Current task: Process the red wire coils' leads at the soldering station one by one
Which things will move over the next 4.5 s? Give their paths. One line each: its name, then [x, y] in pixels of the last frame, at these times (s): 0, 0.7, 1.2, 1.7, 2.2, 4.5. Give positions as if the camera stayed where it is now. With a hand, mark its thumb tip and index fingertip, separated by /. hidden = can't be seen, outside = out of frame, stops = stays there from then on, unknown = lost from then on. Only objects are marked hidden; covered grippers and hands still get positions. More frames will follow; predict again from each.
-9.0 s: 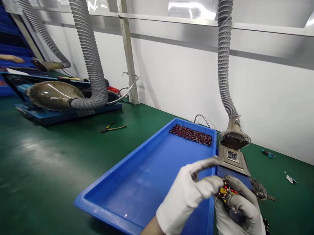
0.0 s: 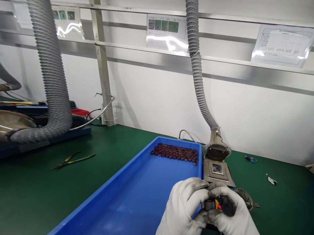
red wire coil: [210, 204] [208, 199] [206, 199] [198, 209] [200, 204] [200, 205]
left hand: [209, 208]/[210, 194] [195, 205]/[208, 192] [190, 189]/[194, 183] [195, 197]/[198, 198] [189, 193]/[190, 189] [187, 202]/[187, 191]
right hand: [208, 210]/[210, 197] [204, 200]/[205, 190] [209, 199]/[203, 191] [203, 203]/[199, 196] [204, 202]/[202, 194] [198, 218]/[206, 214]

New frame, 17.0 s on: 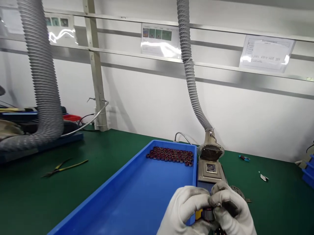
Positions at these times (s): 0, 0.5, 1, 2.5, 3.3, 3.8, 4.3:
red wire coil: [209, 213] [205, 207] [198, 201] [198, 201] [195, 206] stops
left hand: [208, 220]/[212, 204] [198, 209]/[204, 199] [188, 201]/[197, 191] [199, 218]/[201, 190] [184, 205]/[190, 203] [183, 202]/[189, 207] [185, 192]/[189, 189]
right hand: [218, 209]/[211, 207] [218, 198]/[213, 201] [188, 211]/[192, 190] [203, 202]/[197, 192] [199, 203]/[194, 196] [199, 204]/[198, 193] [194, 207]/[201, 210]

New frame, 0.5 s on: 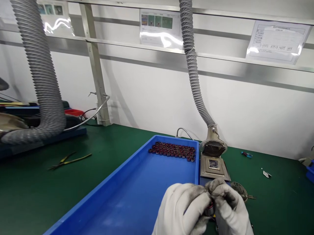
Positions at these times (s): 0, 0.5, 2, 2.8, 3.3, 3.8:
red wire coil: [210, 208] [203, 200] [203, 200] [199, 205] stops
left hand: [202, 208]/[209, 198] [192, 200]/[201, 190] [203, 216]/[206, 189] [188, 204]/[194, 203] [187, 202]/[194, 207] [190, 191]/[193, 188]
right hand: [224, 198]/[218, 201] [192, 210]/[195, 188] [208, 201]/[201, 190] [204, 203]/[198, 194] [203, 203]/[202, 191] [198, 205]/[207, 210]

